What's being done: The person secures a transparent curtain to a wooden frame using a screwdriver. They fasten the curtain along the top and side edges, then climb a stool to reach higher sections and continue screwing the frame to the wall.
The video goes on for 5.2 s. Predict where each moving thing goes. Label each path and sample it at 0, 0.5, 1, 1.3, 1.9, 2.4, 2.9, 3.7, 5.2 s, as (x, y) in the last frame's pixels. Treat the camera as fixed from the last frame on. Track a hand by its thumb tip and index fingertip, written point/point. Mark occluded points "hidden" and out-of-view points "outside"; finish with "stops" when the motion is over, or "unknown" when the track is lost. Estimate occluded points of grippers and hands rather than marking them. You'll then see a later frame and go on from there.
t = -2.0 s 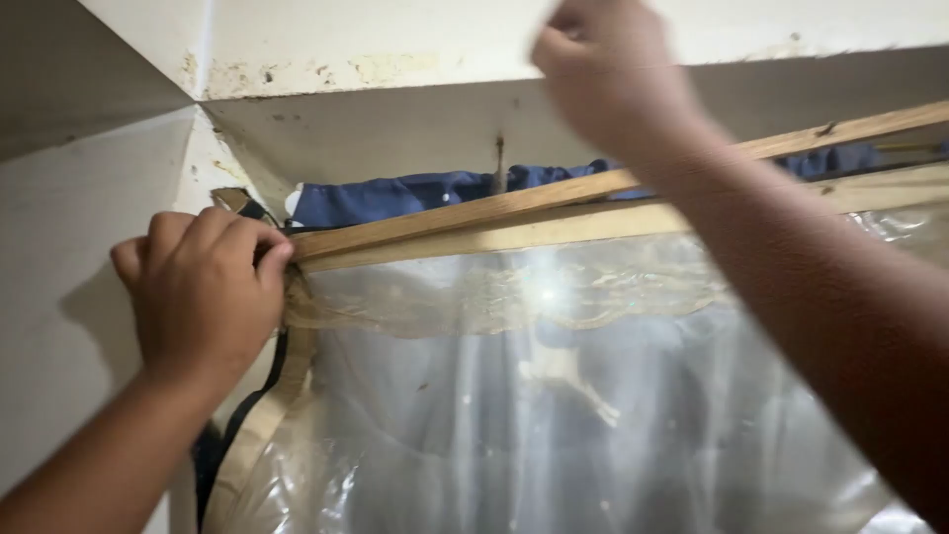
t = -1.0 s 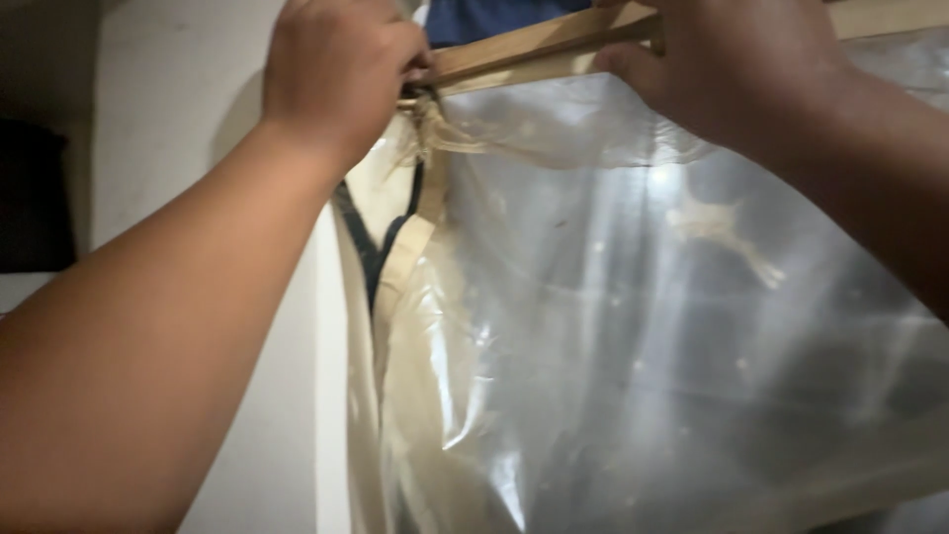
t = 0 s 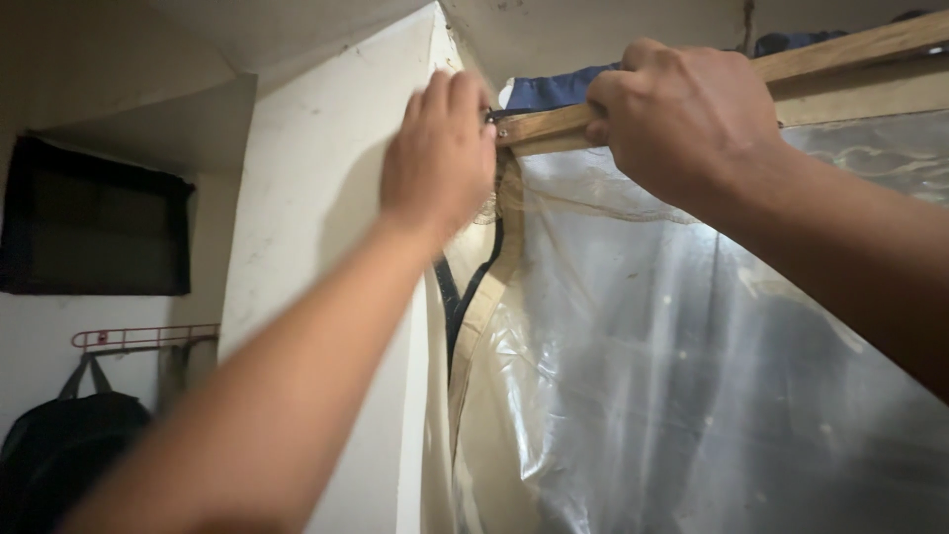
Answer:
yellow and black screwdriver: hidden hidden hidden hidden hidden hidden (482, 68) (463, 91) (441, 142)
long wooden strip: (764, 71) (757, 100) (720, 102) (736, 96) (732, 104) (738, 118) (718, 118) (707, 126) (704, 134)
transparent plastic curtain with beige trim: (697, 349) (697, 349) (661, 343) (668, 346) (676, 374) (679, 381) (668, 365) (670, 370) (667, 381)
left hand: (493, 129)/(479, 103) (498, 239)/(478, 175) (493, 195)/(467, 182) (478, 181)/(502, 181) (442, 157)/(472, 155) (432, 167)/(477, 183) (455, 157)/(472, 164) (469, 158)/(490, 177) (486, 176)/(480, 192)
right hand: (590, 132)/(609, 118) (593, 159)/(618, 144) (589, 153)/(607, 127) (564, 143)/(574, 129) (505, 161)/(507, 154) (495, 192)/(501, 175) (442, 98)/(449, 62) (427, 130)/(439, 85) (447, 167)/(397, 134)

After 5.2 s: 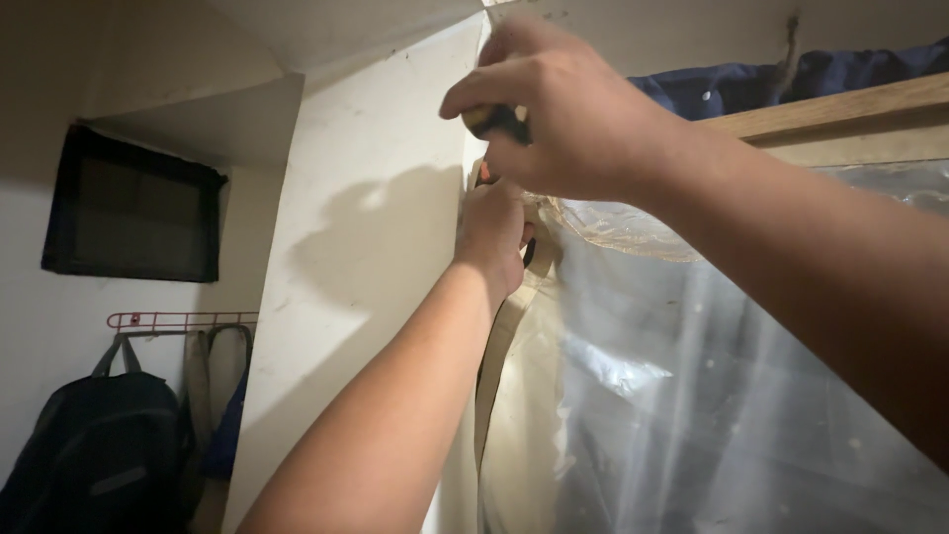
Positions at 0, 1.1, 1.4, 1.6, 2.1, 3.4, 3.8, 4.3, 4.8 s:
yellow and black screwdriver: (494, 122) (503, 110) (510, 105) (511, 119) (527, 109) (564, 108) hidden hidden hidden
long wooden strip: (756, 125) (776, 124) (774, 127) (774, 122) (775, 123) (797, 114) (841, 109) (944, 93) outside
transparent plastic curtain with beige trim: (704, 371) (716, 384) (715, 386) (713, 384) (716, 389) (714, 373) (723, 392) (927, 295) outside
left hand: (526, 160)/(519, 176) (531, 160)/(534, 181) (532, 168)/(537, 165) (530, 172)/(534, 179) (526, 155)/(523, 164) (520, 160)/(528, 178) (511, 162)/(521, 164) (506, 178)/(508, 175) (507, 187)/(511, 187)
right hand: (497, 147)/(451, 111) (500, 132)/(461, 95) (505, 121)/(471, 100) (494, 156)/(474, 120) (512, 116)/(475, 94) (531, 107)/(517, 73) (539, 173)/(561, 164) (522, 168)/(534, 154) (524, 193)/(525, 189)

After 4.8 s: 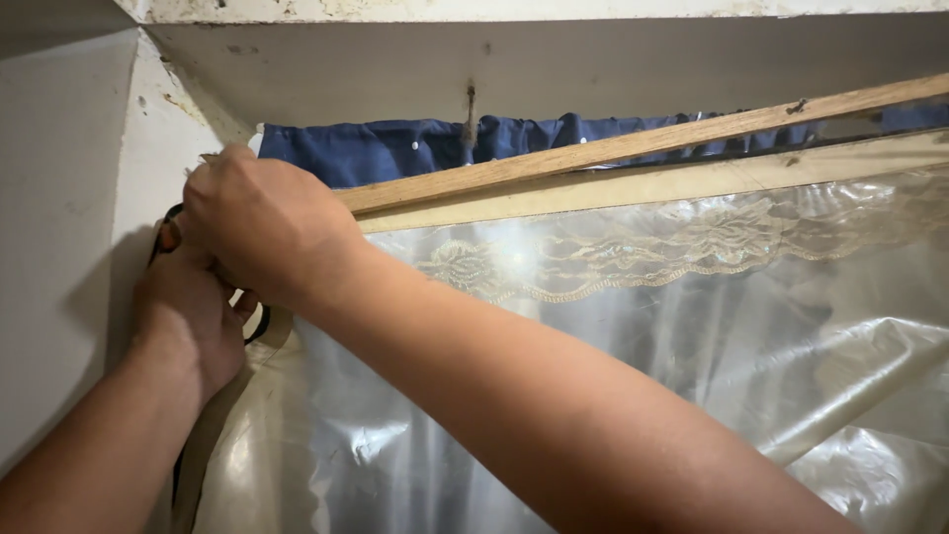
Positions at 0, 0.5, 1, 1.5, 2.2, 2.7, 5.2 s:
long wooden strip: (593, 154) (570, 158) (557, 157) (540, 161) (538, 162) (532, 128) (561, 121)
transparent plastic curtain with beige trim: (623, 326) (603, 333) (607, 326) (494, 447) (491, 455) (546, 462) (823, 301)
left hand: (210, 226)/(218, 225) (216, 231)/(218, 215) (213, 240)/(222, 229) (197, 228)/(220, 215) (190, 214)/(228, 219) (262, 264)/(203, 263) (738, 59)/(714, 77)
right hand: (224, 234)/(228, 229) (204, 237)/(207, 227) (215, 238)/(224, 230) (222, 245)/(218, 236) (238, 224)/(238, 208) (282, 186)/(298, 179) (805, 61)/(804, 51)

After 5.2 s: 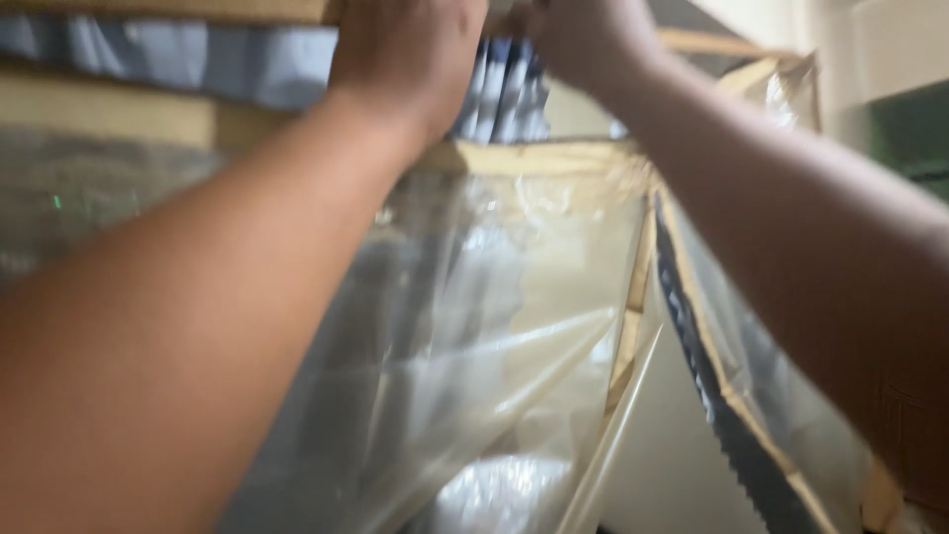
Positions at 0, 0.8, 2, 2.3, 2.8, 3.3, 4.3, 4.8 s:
yellow and black screwdriver: hidden hidden hidden hidden (604, 156) (753, 241) outside outside
long wooden strip: (297, 7) (365, 32) (369, 28) (375, 25) outside outside outside hidden
left hand: outside/(458, 9) (477, 42)/(478, 56) (480, 42)/(480, 55) (486, 39)/(482, 56) (552, 30)/(533, 20) (708, 130)/(700, 122) unknown
right hand: (541, 30)/(542, 20) (539, 22)/(552, 33) (552, 28)/(558, 31) (565, 39)/(555, 32) (559, 23)/(561, 24) (721, 136)/(715, 141) unknown

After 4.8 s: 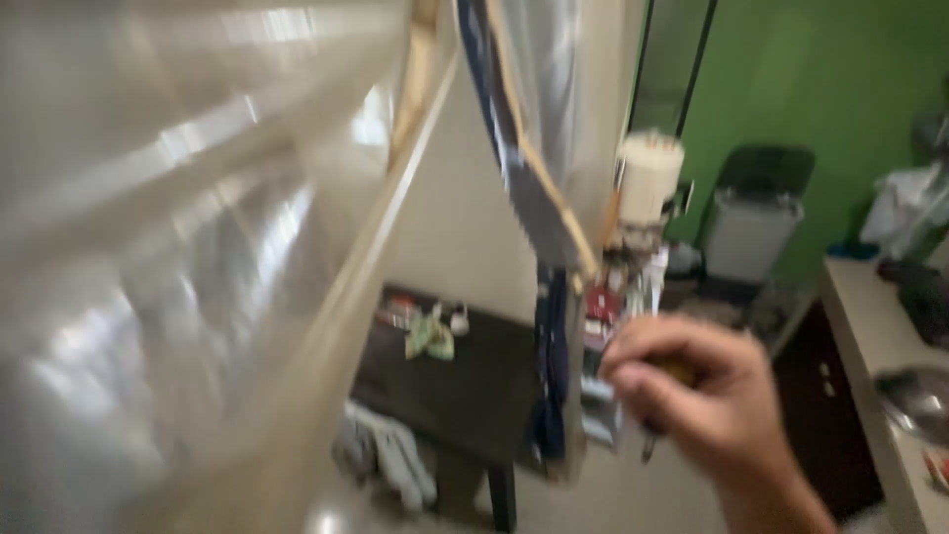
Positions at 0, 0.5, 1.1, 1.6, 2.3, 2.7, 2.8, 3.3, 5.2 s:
yellow and black screwdriver: (663, 393) (655, 478) (701, 431) (682, 419) outside (617, 443) (596, 430) (559, 391) (643, 445)
small metal screws: hidden hidden hidden hidden outside (519, 497) (511, 479) (535, 424) (435, 372)
right hand: (622, 373)/(618, 364) (613, 462)/(604, 437) (664, 409)/(650, 393) (649, 416)/(632, 394) (683, 522)/(657, 500) (586, 435)/(572, 424) (568, 424)/(556, 416) (539, 396)/(532, 397) (620, 435)/(613, 429)

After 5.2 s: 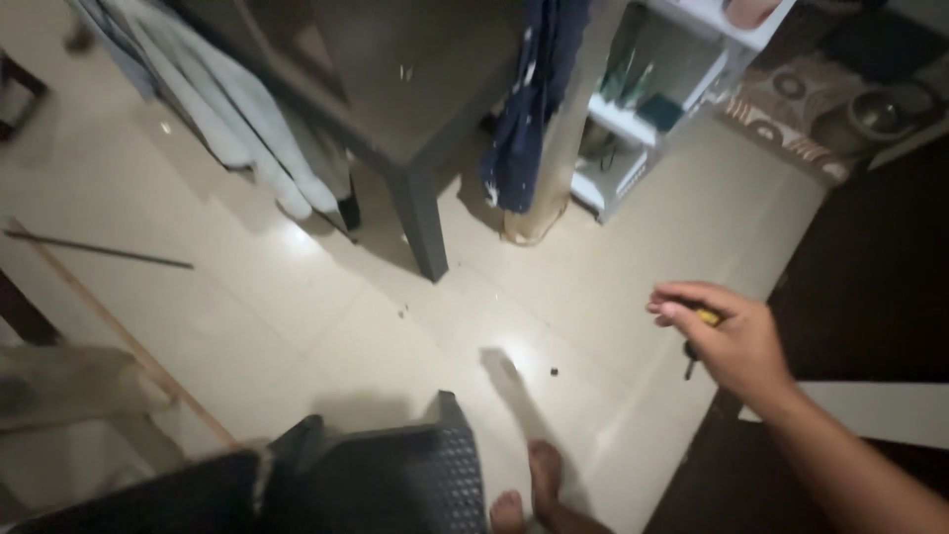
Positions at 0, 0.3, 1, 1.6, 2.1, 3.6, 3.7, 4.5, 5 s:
yellow and black screwdriver: (698, 338) (722, 321) (754, 343) (784, 235) (793, 209) outside hidden hidden hidden
black woven plastic chair: hidden hidden (474, 352) (595, 295) (567, 230) outside outside hidden hidden
right hand: (664, 307)/(656, 289) (688, 285)/(678, 265) (724, 300)/(722, 278) (745, 214)/(739, 193) (758, 193)/(750, 177) outside unknown

